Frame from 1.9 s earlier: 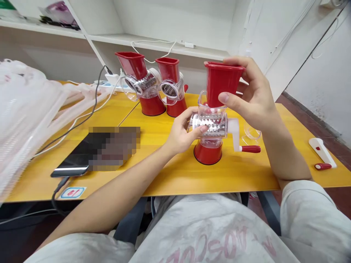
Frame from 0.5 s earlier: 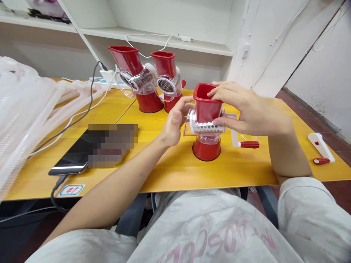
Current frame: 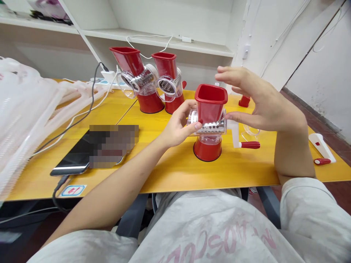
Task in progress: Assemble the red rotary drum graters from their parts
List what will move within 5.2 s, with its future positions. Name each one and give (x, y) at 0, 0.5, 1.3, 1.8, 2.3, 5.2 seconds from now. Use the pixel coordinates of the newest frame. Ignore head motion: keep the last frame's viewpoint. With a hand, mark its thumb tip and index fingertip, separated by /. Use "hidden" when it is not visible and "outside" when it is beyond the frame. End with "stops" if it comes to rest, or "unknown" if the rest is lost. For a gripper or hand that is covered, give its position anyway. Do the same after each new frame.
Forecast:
red food pusher: (211, 103) (201, 100) (186, 97) hidden hidden (200, 71)
red rotary grater body with crank: (208, 134) (203, 132) (192, 130) hidden hidden (199, 96)
red suction base: hidden hidden (210, 109) (221, 114) (229, 117) (226, 119)
white crank handle with red grip: (322, 148) (322, 148) (322, 148) hidden hidden (295, 130)
left hand: (202, 129)/(202, 108) (193, 124)/(196, 110) (170, 105)/(181, 108) unknown
right hand: (224, 117)/(206, 87) (242, 115)/(231, 96) (226, 116)/(218, 103) unknown

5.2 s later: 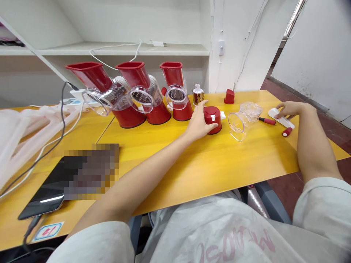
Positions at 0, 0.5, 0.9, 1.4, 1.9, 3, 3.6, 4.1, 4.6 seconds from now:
red suction base: (212, 120) (191, 145) (191, 145) (195, 143) (196, 146) (193, 148) (196, 147) stops
clear plastic grater housing: (243, 120) (243, 120) (236, 112) (224, 99) (194, 117) (200, 117) (194, 116) stops
white crank handle with red grip: (281, 120) (246, 124) stops
left hand: (215, 126)/(209, 102) (195, 156)/(191, 120) (196, 149)/(194, 126) (201, 148)/(194, 121) (203, 147)/(196, 124) (191, 135)/(182, 113) (203, 150)/(199, 124) (203, 150)/(199, 126) (203, 150)/(200, 127)
right hand: (270, 117)/(273, 111) (255, 104)/(251, 101) unknown

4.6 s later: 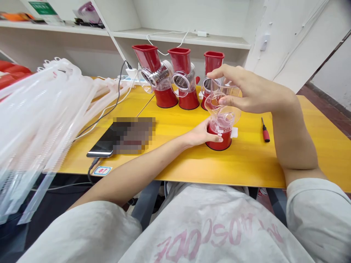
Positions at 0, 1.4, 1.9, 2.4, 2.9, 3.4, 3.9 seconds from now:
red suction base: (219, 137) (222, 135) (222, 137) (222, 138) (222, 138) (223, 139) (224, 142)
clear plastic grater housing: (224, 107) (235, 105) (235, 106) (234, 107) (236, 106) (237, 107) (239, 109)
metal grating drum: (229, 89) (229, 89) (242, 98) (255, 106) (266, 114) (243, 113) (245, 115)
left hand: (225, 141)/(225, 120) (211, 128)/(217, 118) (224, 137)/(226, 116) (226, 136)/(225, 103) (227, 134)/(225, 104) (229, 136)/(227, 109) (235, 141)/(232, 111)
right hand: (214, 108)/(205, 87) (242, 64)/(260, 84) unknown

